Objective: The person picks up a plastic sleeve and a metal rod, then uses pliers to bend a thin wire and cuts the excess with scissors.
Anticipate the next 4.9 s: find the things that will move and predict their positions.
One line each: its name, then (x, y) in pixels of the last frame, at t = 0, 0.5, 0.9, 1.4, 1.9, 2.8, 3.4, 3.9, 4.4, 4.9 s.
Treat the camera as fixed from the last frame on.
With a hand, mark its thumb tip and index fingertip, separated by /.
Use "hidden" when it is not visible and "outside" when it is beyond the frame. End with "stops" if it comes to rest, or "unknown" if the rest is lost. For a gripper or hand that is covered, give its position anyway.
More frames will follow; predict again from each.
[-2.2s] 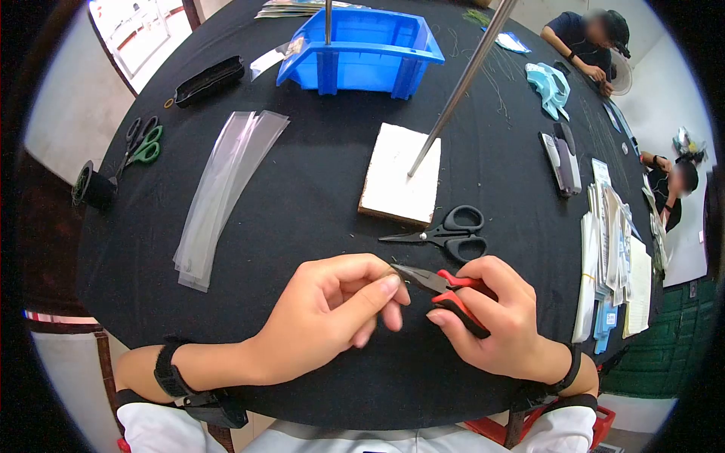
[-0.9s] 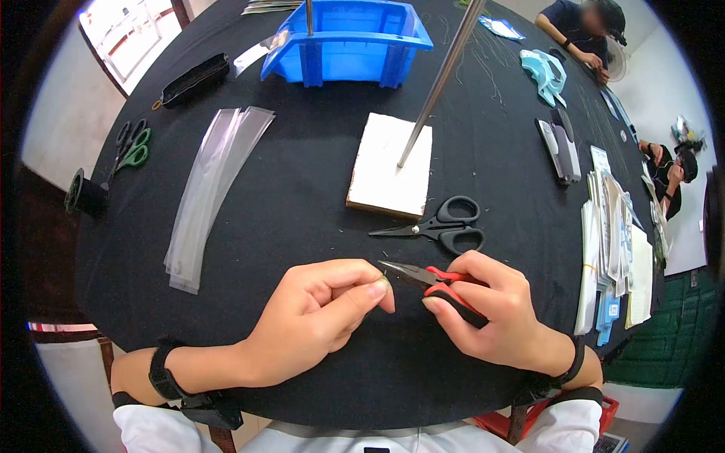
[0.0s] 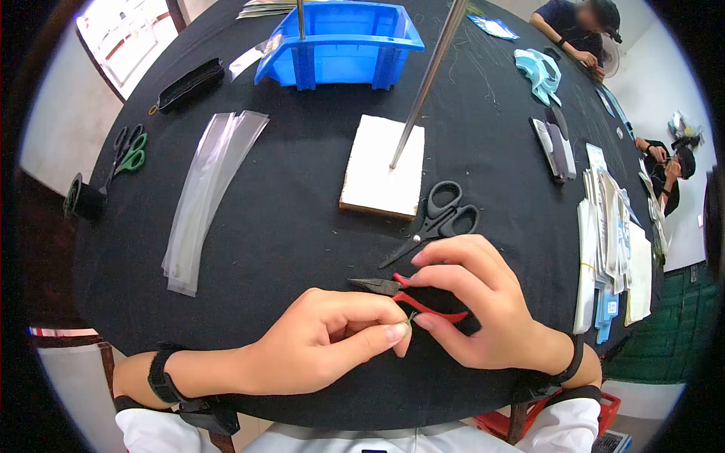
black scissors: (431, 228) (431, 228) (431, 228) (431, 228) (455, 238) (431, 316) (426, 319) (423, 318) (424, 330) (422, 330)
thin wire with hook ends: (410, 320) (409, 314) (408, 311) (409, 315) (384, 271) (374, 268) (366, 266) (368, 268) (369, 274) (366, 274)
left hand: (401, 329)/(404, 349) (391, 323)/(395, 311) (399, 315)/(399, 305) (398, 318)/(397, 314) (372, 273)/(371, 267) (349, 277)/(349, 260) (344, 273)/(341, 254) (345, 275)/(347, 254) (347, 285)/(350, 259) (344, 281)/(336, 260)
right hand: (422, 316)/(428, 282) (422, 321)/(415, 314) (417, 318)/(412, 311) (437, 285)/(435, 274) (482, 258)/(483, 233) (434, 361)/(431, 327) (430, 360)/(428, 338) (428, 364)/(432, 344) (431, 373)/(430, 349) (425, 373)/(425, 354)

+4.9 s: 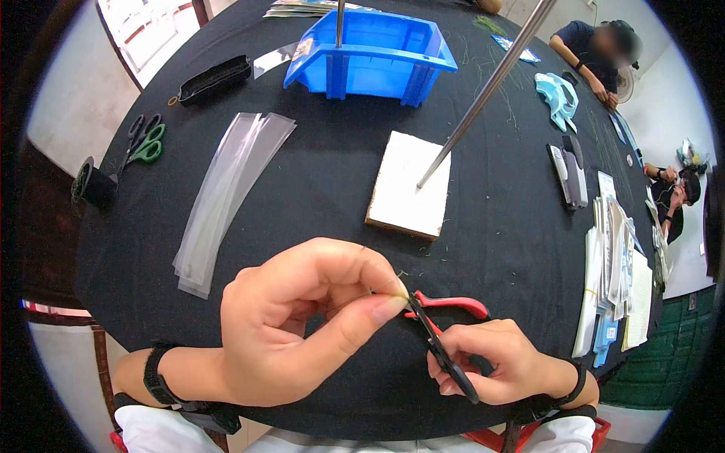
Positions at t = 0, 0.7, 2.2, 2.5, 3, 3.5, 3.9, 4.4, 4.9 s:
black scissors: (439, 348) (440, 346) (442, 355) (447, 350) (456, 272) (450, 261) stops
thin wire with hook ends: (408, 298) (405, 295) (413, 312) (411, 309) (411, 292) (433, 315) (408, 293) (392, 311) (379, 291)
left hand: (385, 303)/(379, 283) (385, 301)/(373, 279) (388, 315)/(386, 297) (386, 315)/(384, 296) (401, 295)/(402, 280) (421, 354)/(435, 351) (400, 298)/(430, 306) (385, 288)/(422, 276) (342, 298)/(339, 292)
right hand: (438, 388)/(440, 370) (445, 380)/(444, 360) (440, 397)/(450, 378) (449, 384)/(455, 371) (488, 291)/(493, 263) (456, 298)/(451, 294) (430, 328)/(413, 305) (389, 369)/(378, 354) (444, 372)/(451, 313)

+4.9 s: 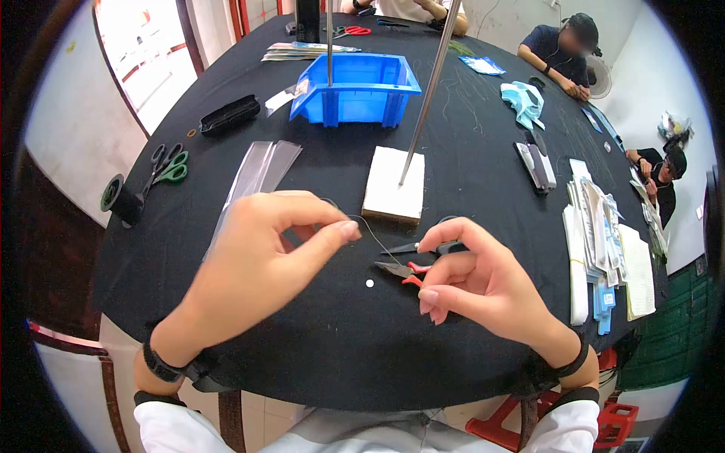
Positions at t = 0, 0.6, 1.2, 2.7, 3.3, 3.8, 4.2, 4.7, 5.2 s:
thin wire with hook ends: (370, 232) (408, 290) (399, 296) (393, 281) (395, 284) (393, 275) (387, 237) (336, 263) (337, 328)
left hand: (346, 235)/(344, 238) (386, 313)/(406, 276) (391, 301)/(393, 301) (381, 255)/(393, 275) (391, 288)/(397, 310) (386, 273)/(394, 298) (367, 236)/(394, 259) (319, 195)/(355, 209) (371, 250)/(384, 274)
right hand: (428, 294)/(427, 252) (419, 302)/(410, 257) (406, 312)/(408, 297) (415, 313)/(407, 294) (415, 298)/(414, 280) (415, 280)/(415, 263) (354, 320)/(336, 306) (344, 347)/(360, 344) (373, 319)/(391, 280)

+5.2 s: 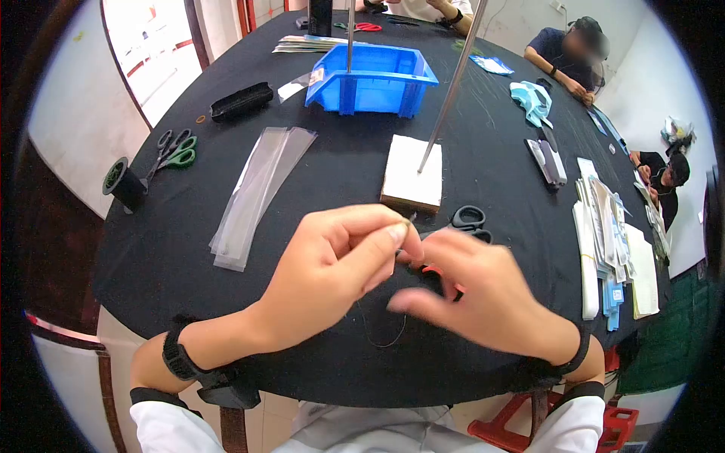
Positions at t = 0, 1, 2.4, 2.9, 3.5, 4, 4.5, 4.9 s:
red and black needle-nose pliers: (433, 268) (433, 268) (461, 240) (444, 241) (448, 251) (449, 249) stops
left hand: (404, 225)/(415, 253) (408, 253)/(413, 275) (392, 229)/(404, 255) unknown
right hand: (400, 304)/(416, 264) (436, 242)/(440, 234) (446, 265)/(463, 256) (452, 266)/(451, 248) (439, 276)/(458, 261) (440, 270)/(456, 258) (444, 262)/(462, 252) (453, 261)/(460, 249)

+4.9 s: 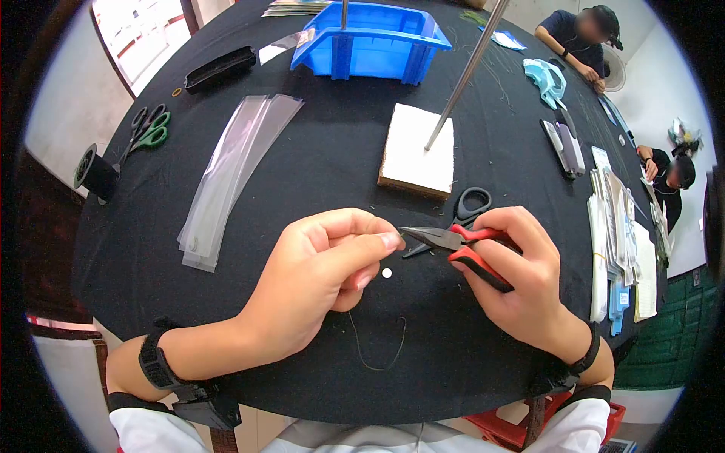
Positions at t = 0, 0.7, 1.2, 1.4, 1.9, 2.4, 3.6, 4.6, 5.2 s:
red and black needle-nose pliers: (463, 243) (455, 265) (448, 271) (452, 279) (462, 283) (464, 284) (462, 275) (457, 284) (458, 291)
thin wire with hook ends: (352, 322) (352, 318) (353, 317) (356, 319) (365, 317) (374, 318) (365, 322) (379, 328) (387, 328)
left hand: (394, 234)/(396, 246) (400, 238)/(399, 238) (400, 236)/(399, 241) (403, 241)/(403, 240) (418, 252)/(426, 226) (423, 263)/(432, 234) (413, 260)/(416, 247) (394, 254)/(405, 246) (398, 254)/(411, 246)
right hand: (465, 265)/(477, 252) (451, 305)/(447, 282) (447, 310)/(446, 294) (454, 305)/(450, 312) (462, 312)/(457, 322) (480, 310)/(465, 341) (469, 302)/(456, 317) (453, 319)/(441, 302) (450, 325)/(452, 314)

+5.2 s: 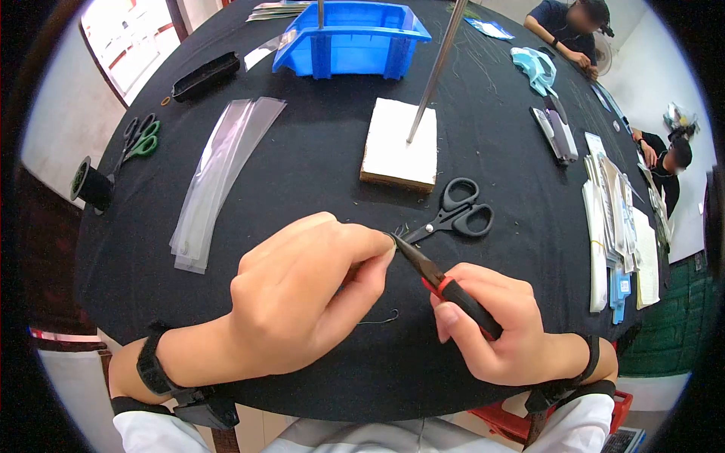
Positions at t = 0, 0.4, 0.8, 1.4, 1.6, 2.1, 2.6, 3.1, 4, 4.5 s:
red and black needle-nose pliers: (442, 284) (440, 269) (441, 270) (441, 270) (443, 271) (446, 276) (446, 284) (440, 280) (458, 268) (457, 267)
thin wire with hook ends: (364, 323) (336, 316) (335, 316) (340, 324) (343, 332) (342, 334) (342, 332) (342, 332) (335, 322) (359, 351)
left hand: (373, 247)/(382, 238) (382, 234)/(380, 233) (384, 237)/(382, 236) (381, 241)/(381, 246) (381, 251)/(383, 262) (387, 255)/(384, 269) (397, 260)/(391, 269) (389, 255)/(384, 264) (375, 241)/(373, 245) (415, 299)/(409, 302)
right hand: (434, 319)/(436, 307) (447, 296)/(436, 318) (437, 302)/(438, 300) (441, 300)/(429, 285) (441, 304)/(427, 288) (439, 313)/(439, 290) (443, 319)/(442, 319) (455, 303)/(429, 328) (455, 308)/(449, 299) (439, 311)/(434, 293)

